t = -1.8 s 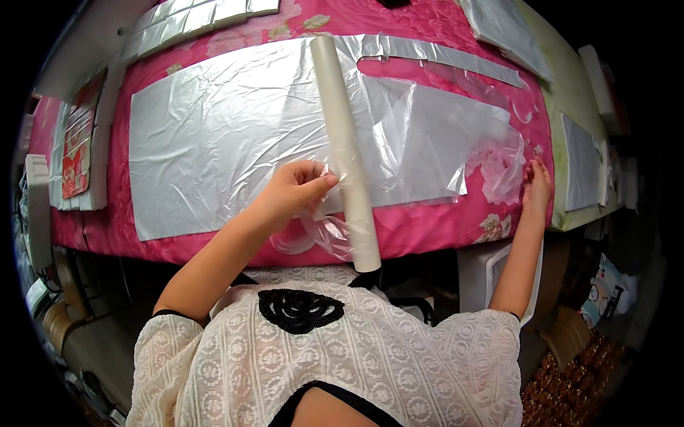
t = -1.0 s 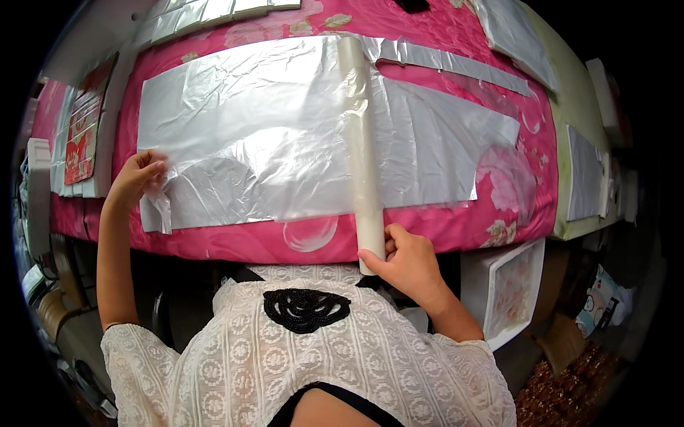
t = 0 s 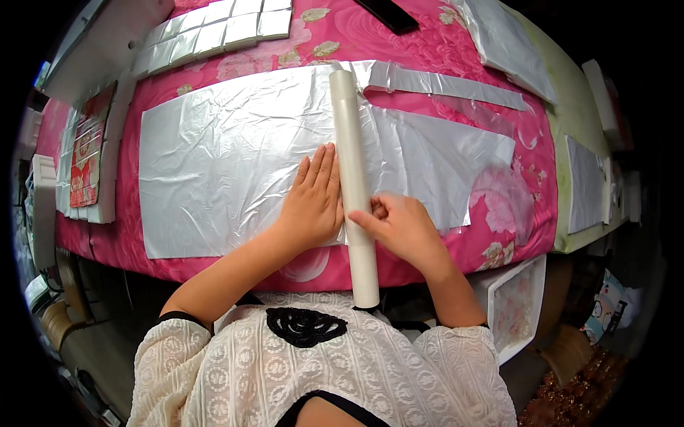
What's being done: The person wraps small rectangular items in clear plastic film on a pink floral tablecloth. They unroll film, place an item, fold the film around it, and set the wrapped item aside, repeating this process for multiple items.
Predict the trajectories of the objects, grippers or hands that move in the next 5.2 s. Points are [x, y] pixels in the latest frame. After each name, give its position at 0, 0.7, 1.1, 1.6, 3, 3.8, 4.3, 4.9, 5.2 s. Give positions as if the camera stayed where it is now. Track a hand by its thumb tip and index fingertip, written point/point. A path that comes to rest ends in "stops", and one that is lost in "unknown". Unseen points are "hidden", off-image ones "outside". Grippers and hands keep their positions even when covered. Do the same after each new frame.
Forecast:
long cream cylindrical roller: [354, 185] [354, 179] [354, 179] [354, 179] [252, 209] [164, 201] [166, 230] [205, 212] [217, 203]
thin translucent plastic bag: [256, 165] [259, 164] [260, 163] [242, 152] [194, 194] [158, 173] [152, 211] [196, 191] [218, 169]
left hand: [338, 196]/[335, 154] [336, 200]/[331, 157] [337, 198]/[333, 157] [351, 197]/[342, 157] [159, 225]/[154, 196] [195, 285]/[168, 263] [177, 313]/[202, 275] [224, 301]/[241, 270] [223, 259]/[226, 247]
right hand: [355, 215]/[370, 212] [487, 71]/[474, 61] [559, 71]/[553, 56] [143, 156]/[135, 139] [235, 294]/[214, 265] [149, 223]/[135, 199] [123, 181]/[140, 159] [176, 181]/[189, 160] [193, 194]/[209, 177]

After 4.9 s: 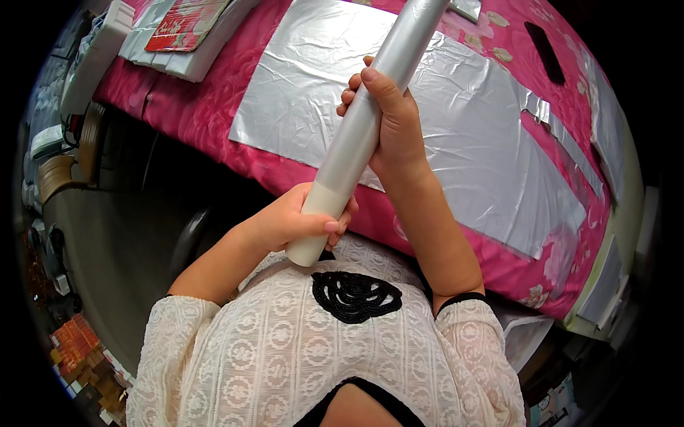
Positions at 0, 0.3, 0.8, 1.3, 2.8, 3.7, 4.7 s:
long cream cylindrical roller: [361, 123] [355, 122] [326, 188] [327, 201] [454, 114] [431, 54] [431, 55]
thin translucent plastic bag: [374, 96] [379, 90] [365, 152] [409, 141] [414, 138] [413, 138] [401, 173]
left hand: [342, 227]/[355, 201] [334, 180]/[332, 170] [291, 219]/[302, 232] [284, 232]/[297, 240] [375, 255]/[411, 200] [369, 236]/[401, 221] [374, 192]/[401, 163]
right hand: [366, 72]/[364, 64] [347, 97]/[358, 93] [436, 83]/[432, 87] [489, 93]/[488, 101] [473, 149]/[479, 119] [451, 73]/[449, 46] [415, 185]/[410, 166]

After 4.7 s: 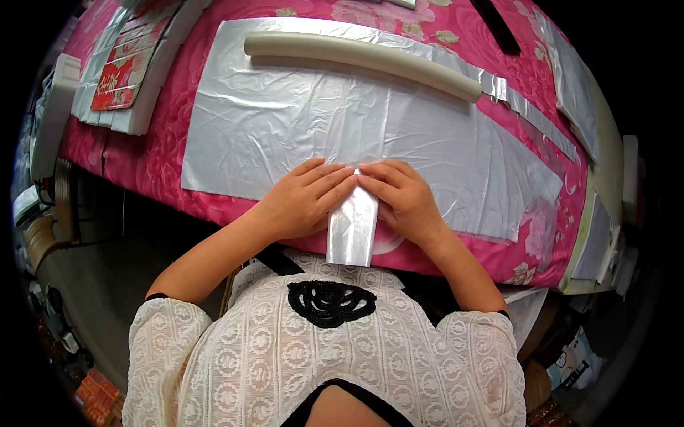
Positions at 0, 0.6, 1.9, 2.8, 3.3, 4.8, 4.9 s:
thin translucent plastic bag: [355, 187] [365, 127] [371, 131] [359, 160] [362, 147] [298, 227] [315, 178]
left hand: [332, 209]/[353, 177] [353, 179]/[358, 129] [345, 174]/[348, 166] [336, 182]/[340, 149] [350, 162]/[350, 108] [269, 229]/[272, 215] [260, 209]/[264, 184]
right hand: [372, 195]/[362, 178] [380, 145]/[382, 158] [390, 148]/[377, 131] [376, 169]/[376, 169] [371, 153]/[380, 172] [311, 216]/[306, 206] [334, 180]/[334, 168]

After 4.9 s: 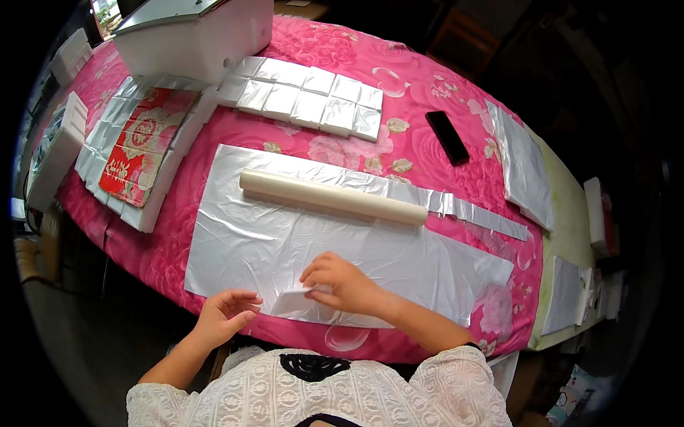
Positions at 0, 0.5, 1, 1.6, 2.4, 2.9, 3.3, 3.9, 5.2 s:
long cream cylindrical roller: [331, 196] [331, 196] [331, 196] [359, 247] [393, 276] [402, 281] stops
thin translucent plastic bag: [296, 299] [379, 98] [372, 97] stops
thin translucent plastic bag: [318, 241] [318, 241] [318, 241] [318, 241] [368, 255] [394, 270] [331, 258] [353, 272] [307, 236]
left hand: [252, 315]/[255, 296] [270, 317]/[275, 296] [272, 318]/[280, 297] [361, 302]/[369, 258] [395, 337]/[409, 299] [388, 301]/[395, 291] [322, 305]/[322, 292] [345, 305]/[347, 297] [217, 209]/[220, 192]
right hand: [310, 296]/[309, 288] [384, 98]/[386, 100] [374, 142]/[377, 133] [395, 304]/[403, 276] [507, 280]/[510, 281] [415, 343]/[408, 288] [346, 338]/[342, 312] [434, 303]/[435, 300] [381, 358]/[392, 354]

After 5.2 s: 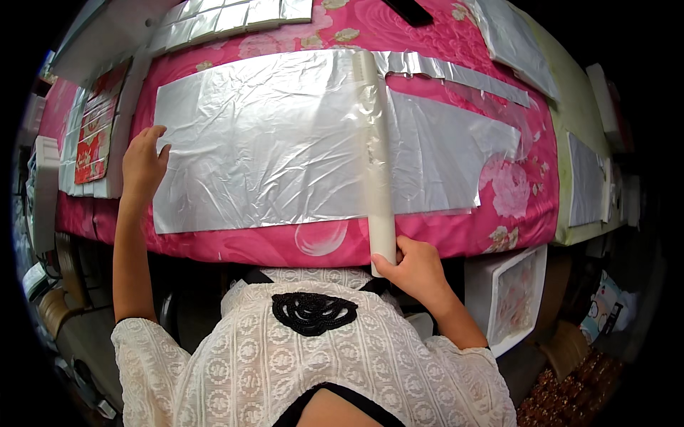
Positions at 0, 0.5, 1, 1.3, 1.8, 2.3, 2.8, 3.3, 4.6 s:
long cream cylindrical roller: [376, 160] [388, 159] [382, 156] [386, 155] [386, 155] [386, 155] [386, 155] [385, 157] [172, 207]
thin translucent plastic bag: [273, 144] [278, 143] [275, 137] [277, 137] [274, 140] [278, 133] [259, 134] [260, 142] [164, 171]
left hand: [164, 147]/[162, 130] [365, 171]/[365, 131] [364, 176]/[360, 134] [364, 180]/[360, 137] [362, 181]/[360, 138] [370, 182]/[367, 142] [375, 181]/[372, 139] [349, 168]/[345, 114] [174, 287]/[196, 252]
right hand: [376, 259]/[392, 253] [384, 262]/[402, 259] [372, 125]/[388, 143] [398, 58]/[386, 60] [543, 93]/[539, 81] [376, 46]/[362, 23] [144, 249]/[127, 220] [389, 185]/[380, 148] [144, 168]/[171, 111]

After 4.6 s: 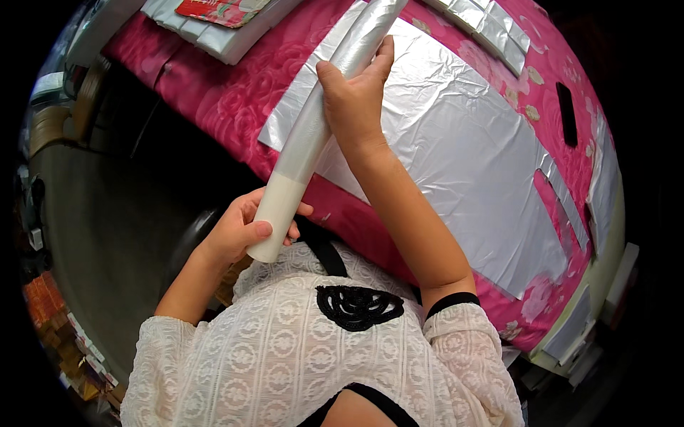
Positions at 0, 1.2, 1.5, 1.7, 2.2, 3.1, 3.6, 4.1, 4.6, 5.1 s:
long cream cylindrical roller: [313, 128] [370, 192] [362, 195] [358, 197] [330, 226] [431, 198] [482, 182] [441, 204] [489, 109] [489, 121]
thin translucent plastic bag: [333, 85] [401, 177] [392, 178] [395, 181] [477, 170] [460, 162] [448, 165] [440, 164] [438, 172] [431, 200]
left hand: [271, 225]/[297, 189] [334, 240]/[328, 238] [319, 256]/[322, 236] [320, 256]/[321, 236] [286, 258]/[291, 252] [381, 273]/[416, 225] [388, 282]/[423, 234] [383, 272]/[422, 236] [376, 267]/[412, 248] [382, 259]/[401, 252]
right hand: [318, 63]/[381, 37] [504, 131]/[502, 125] [490, 140]/[482, 134] [466, 140]/[461, 144] [545, 157]/[541, 161] [513, 116]/[510, 113] [483, 198]/[494, 173] [442, 221]/[445, 193] [488, 117]/[493, 92] [433, 231]/[429, 205]

